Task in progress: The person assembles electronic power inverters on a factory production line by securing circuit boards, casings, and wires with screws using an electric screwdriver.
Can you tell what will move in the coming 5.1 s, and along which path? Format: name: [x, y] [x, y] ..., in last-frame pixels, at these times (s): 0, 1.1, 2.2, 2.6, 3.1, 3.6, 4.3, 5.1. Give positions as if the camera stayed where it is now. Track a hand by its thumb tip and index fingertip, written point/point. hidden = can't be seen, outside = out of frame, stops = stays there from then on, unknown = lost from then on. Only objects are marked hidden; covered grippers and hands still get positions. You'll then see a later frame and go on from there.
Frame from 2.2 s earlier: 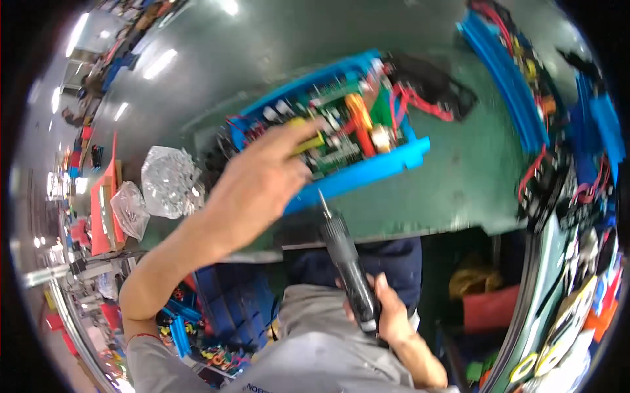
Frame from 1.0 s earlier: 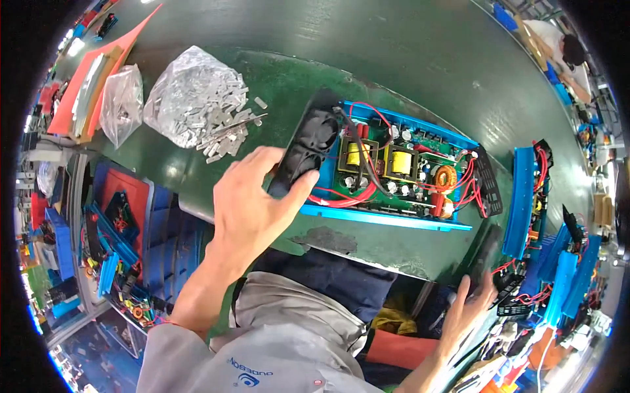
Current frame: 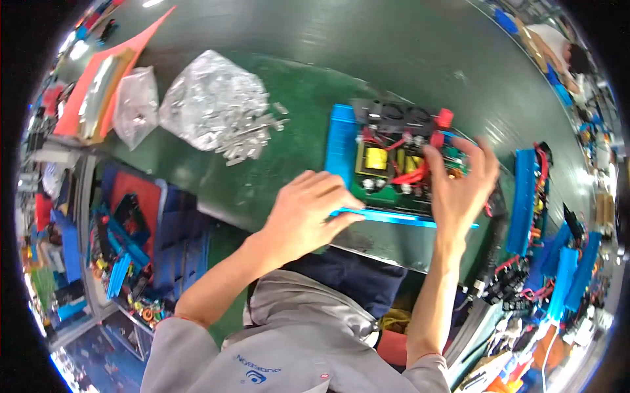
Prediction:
black electric screwdriver: [490, 251] [472, 262] [343, 274] [336, 280] [348, 291] [344, 295] [346, 296] [355, 285]
small metal clamp strip: hidden [312, 161] [346, 168] hidden hidden hidden hidden hidden
left hand: [355, 221]/[351, 210] [302, 161]/[308, 154] [336, 169]/[338, 163] [336, 184]/[338, 179] [348, 203]/[350, 196] [341, 204]/[359, 196] [325, 223]/[347, 205] [259, 108]/[259, 99]
right hand: [431, 149]/[458, 145] [462, 282]/[470, 282] [361, 294]/[340, 279] [363, 289]/[317, 291] [373, 299]/[320, 308] [370, 303]/[315, 312] [368, 302]/[318, 301] [382, 311]/[357, 292]

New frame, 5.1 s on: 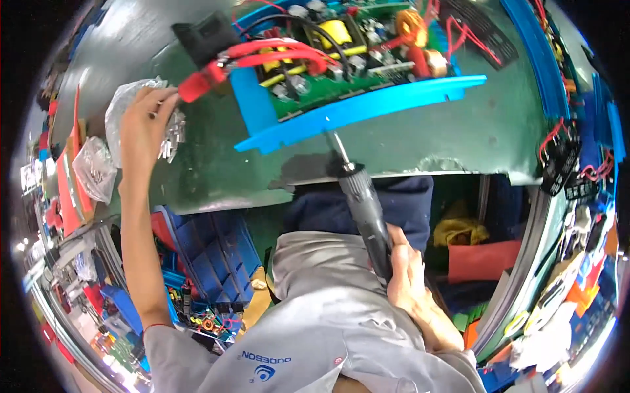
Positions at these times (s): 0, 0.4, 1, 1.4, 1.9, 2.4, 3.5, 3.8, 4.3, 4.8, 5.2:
blue inverter chassis with circuit board: [346, 65] [346, 65] [346, 65] [346, 65] [346, 65] [346, 65] [343, 62] [350, 50] [373, 50] [403, 49] [408, 49]
black electric screwdriver: [366, 218] [360, 214] [363, 211] [358, 222] [357, 231] [362, 231] [537, 114] stops
black end panel with two fans: [207, 44] [207, 44] [207, 44] [207, 44] [207, 44] [207, 44] [207, 44] [207, 44] [290, 109] [514, 121] [529, 93]
black vented socket panel: [480, 34] [480, 34] [480, 34] [480, 34] [480, 34] [480, 34] [480, 34] [490, 28] outside outside outside
left hand: [172, 97]/[170, 90] [169, 98]/[167, 89] [238, 130]/[237, 114] [305, 110]/[306, 88] [308, 109]/[312, 90] [295, 150]/[317, 108] [338, 3]/[298, 14] outside/[308, 1] outside/[293, 8] [351, 64]/[331, 85] [336, 76]/[312, 47]
right hand: [406, 243]/[376, 225] [398, 236]/[367, 223] [401, 223]/[357, 225] [396, 232]/[348, 237] [397, 237]/[336, 254] [398, 236]/[340, 252] [565, 173]/[595, 150] unknown

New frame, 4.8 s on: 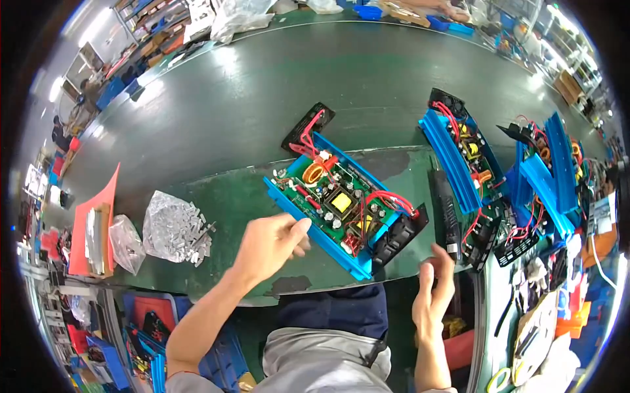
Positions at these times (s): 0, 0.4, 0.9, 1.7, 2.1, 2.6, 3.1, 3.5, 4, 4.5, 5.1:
black electric screwdriver: [446, 211] [446, 211] [446, 211] [446, 211] [446, 211] [446, 211] [445, 213] [426, 267] [346, 303] [349, 298] [368, 316]
black end panel with two fans: [400, 236] [417, 210] [395, 172] [393, 191] stops
black vented socket panel: [307, 129] [296, 133] [226, 208] [233, 217] stops
metal tweezers: [199, 240] [199, 240] [199, 240] [184, 238] [194, 254] [236, 263] [276, 254] [299, 240] [294, 225] [297, 223] [321, 250]
small metal clamp strip: hidden hidden hidden [201, 229] [231, 242] [282, 263] [316, 248] [330, 238] [321, 228] [323, 226] [355, 236]
left hand: [305, 224]/[296, 235] [299, 229]/[286, 212] [312, 266]/[296, 259] [188, 242]/[185, 239] [200, 262]/[208, 261] [245, 268]/[247, 256] [287, 257]/[285, 252] [309, 240]/[309, 238] [305, 227]/[304, 217] [308, 225]/[306, 218] [328, 248]/[328, 241]
right hand: [420, 266]/[430, 245] [397, 233]/[412, 215] [391, 184]/[403, 173] [218, 236]/[211, 231] [214, 231]/[213, 223] [294, 259]/[289, 256] [444, 237]/[454, 225] [414, 295]/[429, 279] [360, 326]/[355, 314] [372, 315]/[355, 310] [389, 315]/[350, 333]

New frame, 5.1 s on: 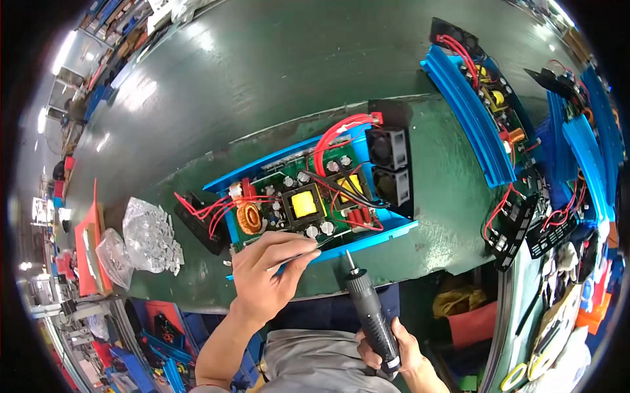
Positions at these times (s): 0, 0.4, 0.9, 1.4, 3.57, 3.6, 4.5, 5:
black electric screwdriver: [372, 316] [372, 314] [368, 317] [367, 318] [350, 314] stops
metal tweezers: [295, 255] [294, 259] [248, 287] [332, 285] hidden hidden [188, 251] [188, 251]
small metal clamp strip: [341, 234] [328, 237] hidden hidden hidden hidden [320, 237] [319, 237]
left hand: [307, 250]/[303, 243] [312, 253]/[310, 245] [288, 260]/[285, 250] [325, 262]/[330, 242] [284, 227]/[283, 218] [286, 230]/[286, 221] [299, 249]/[293, 244] [298, 249]/[292, 244]
right hand: [397, 317]/[351, 336] [405, 320]/[354, 333] [386, 339]/[357, 332] [395, 326]/[355, 326] [364, 323]/[344, 311] [364, 324]/[343, 314] [380, 327]/[337, 330] [382, 326]/[341, 327]

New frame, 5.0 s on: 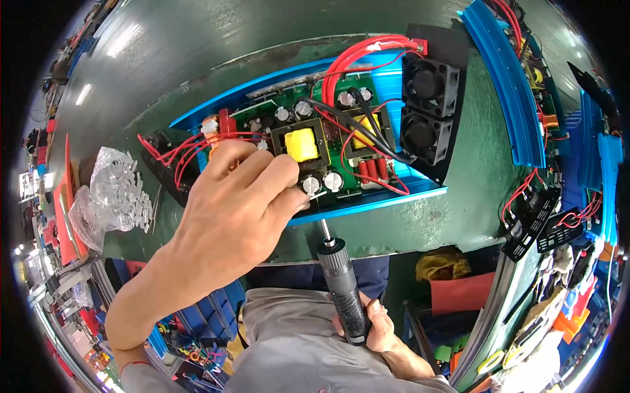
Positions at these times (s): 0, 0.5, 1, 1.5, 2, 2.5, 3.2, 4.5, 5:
black electric screwdriver: [343, 289] [348, 295] [348, 294] [347, 291] [348, 295] [346, 290] [347, 299] [369, 284] [314, 278]
left hand: [287, 209]/[280, 201] [287, 209]/[285, 197] [293, 208]/[285, 197] [289, 208]/[286, 197] [288, 226]/[293, 210] [291, 236]/[309, 207] [291, 237]/[303, 210] [141, 179]/[136, 177] [132, 174]/[134, 152]
right hand: [376, 301]/[328, 293] [382, 290]/[321, 314] [380, 302]/[325, 305] [380, 304]/[333, 297] [386, 301]/[326, 306] [356, 320]/[341, 309] [373, 305]/[326, 310] [358, 311]/[359, 291] [343, 307]/[333, 281]

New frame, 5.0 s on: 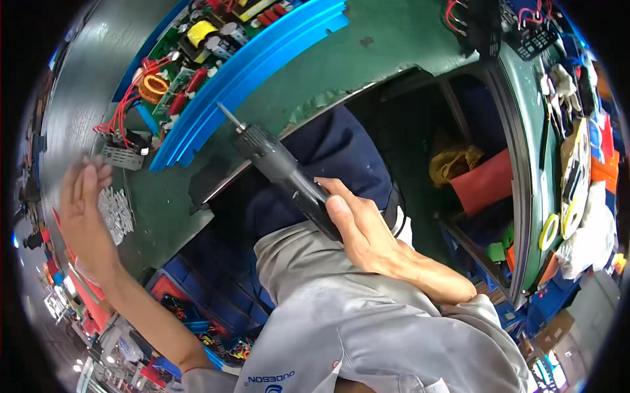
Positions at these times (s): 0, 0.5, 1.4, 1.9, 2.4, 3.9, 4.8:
black electric screwdriver: [290, 180] [286, 171] [320, 195] [339, 188] [367, 179] [277, 201] [304, 212]
small metal clamp strip: hidden hidden hidden hidden [120, 189] [180, 114] hidden
left hand: [94, 160]/[94, 149] [178, 95]/[176, 85] [194, 134]/[206, 105] [210, 129]/[210, 93] [122, 197]/[117, 193] [164, 120]/[168, 112] [185, 163]/[185, 135]
right hand: [334, 196]/[318, 180] [322, 190]/[308, 177] [349, 185]/[307, 224] [362, 174]/[324, 212] [392, 182]/[359, 185] [314, 184]/[280, 210] [325, 207]/[299, 224]

